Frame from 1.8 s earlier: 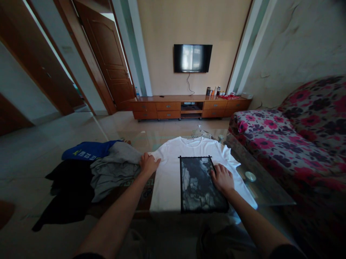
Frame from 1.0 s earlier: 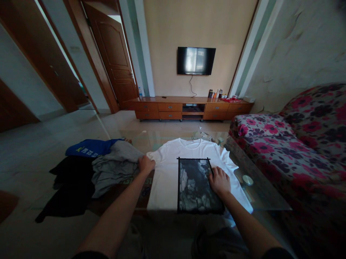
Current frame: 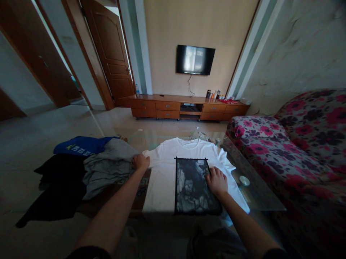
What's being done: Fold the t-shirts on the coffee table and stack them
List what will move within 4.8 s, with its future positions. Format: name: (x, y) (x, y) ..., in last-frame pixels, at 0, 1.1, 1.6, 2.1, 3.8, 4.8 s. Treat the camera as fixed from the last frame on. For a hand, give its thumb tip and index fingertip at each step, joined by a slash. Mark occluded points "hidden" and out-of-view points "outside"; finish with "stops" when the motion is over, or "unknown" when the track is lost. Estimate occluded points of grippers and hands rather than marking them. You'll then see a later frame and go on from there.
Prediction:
white t-shirt with dark print: (191, 177) (188, 177) (184, 178) stops
left hand: (151, 158)/(146, 157) (172, 174)/(173, 162) (166, 173)/(167, 162) stops
right hand: (209, 174)/(211, 170) (204, 176)/(206, 169) (220, 163)/(225, 163) (221, 163)/(224, 165) unknown

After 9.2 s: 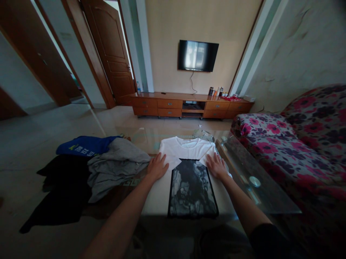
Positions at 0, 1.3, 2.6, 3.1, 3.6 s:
white t-shirt with dark print: (191, 179) (189, 181) (191, 188) (191, 184) (192, 204)
left hand: (168, 164)/(166, 155) (168, 144)/(165, 138) (128, 255)/(121, 252) unknown
right hand: (207, 162)/(208, 156) (203, 144)/(209, 140) (249, 248)/(244, 236) (243, 242)/(237, 233) unknown

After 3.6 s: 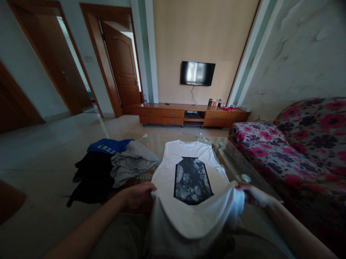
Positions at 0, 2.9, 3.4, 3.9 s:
white t-shirt with dark print: (192, 184) (192, 190) (193, 194) (192, 185)
left hand: (157, 191)/(158, 193) (126, 221)/(130, 219) (118, 228)/(123, 233) (135, 192)/(138, 192)

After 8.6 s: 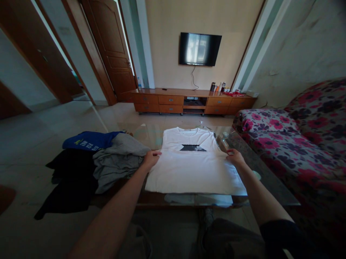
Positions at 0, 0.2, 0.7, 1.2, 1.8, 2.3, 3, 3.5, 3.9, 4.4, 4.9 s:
white t-shirt with dark print: (194, 162) (194, 162) (194, 162) (194, 162) (192, 161) (192, 161) (193, 163) (193, 163) (192, 163) (192, 169) (192, 168)
left hand: (157, 158)/(161, 154) (156, 160)/(159, 155) (160, 160)/(161, 155) (156, 154)/(159, 148) (160, 156)/(160, 147) (172, 176)/(173, 165) (188, 184)/(188, 169) (192, 189)/(189, 171) (168, 181)/(163, 166) (170, 173)/(168, 166) (169, 167)/(167, 157)
right hand: (227, 159)/(228, 153) (227, 157)/(229, 153) (228, 161)/(226, 157) (230, 155)/(228, 152) (224, 156)/(226, 149) (217, 166)/(220, 159) (196, 178)/(199, 166) (195, 183)/(196, 169) (223, 178)/(226, 167) (217, 176)/(219, 165) (220, 166)/(225, 159)

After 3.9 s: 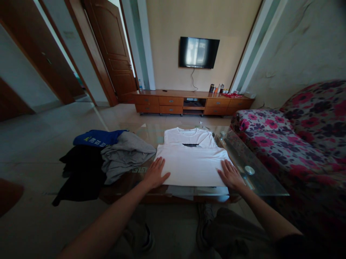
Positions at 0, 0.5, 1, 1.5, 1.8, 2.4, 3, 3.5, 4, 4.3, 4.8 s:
white t-shirt with dark print: (191, 158) (191, 163) (192, 163) (191, 163) (192, 165) stops
left hand: (170, 174)/(165, 161) (172, 166)/(170, 161) (170, 161)/(169, 153) (169, 160)/(166, 151) (168, 161)/(165, 153) (169, 159)/(167, 151) (168, 158)/(161, 150) (173, 160)/(172, 152) (166, 148)/(165, 143) (167, 138)/(167, 136) (170, 134)/(169, 131)
right hand: (220, 171)/(223, 162) (214, 169)/(216, 160) (217, 161)/(222, 155) (217, 160)/(221, 154) (216, 161)/(222, 154) (216, 159)/(222, 151) (217, 160)/(223, 154) (213, 160)/(219, 152) (221, 147)/(225, 143) (217, 140)/(217, 137) (210, 136)/(210, 133)

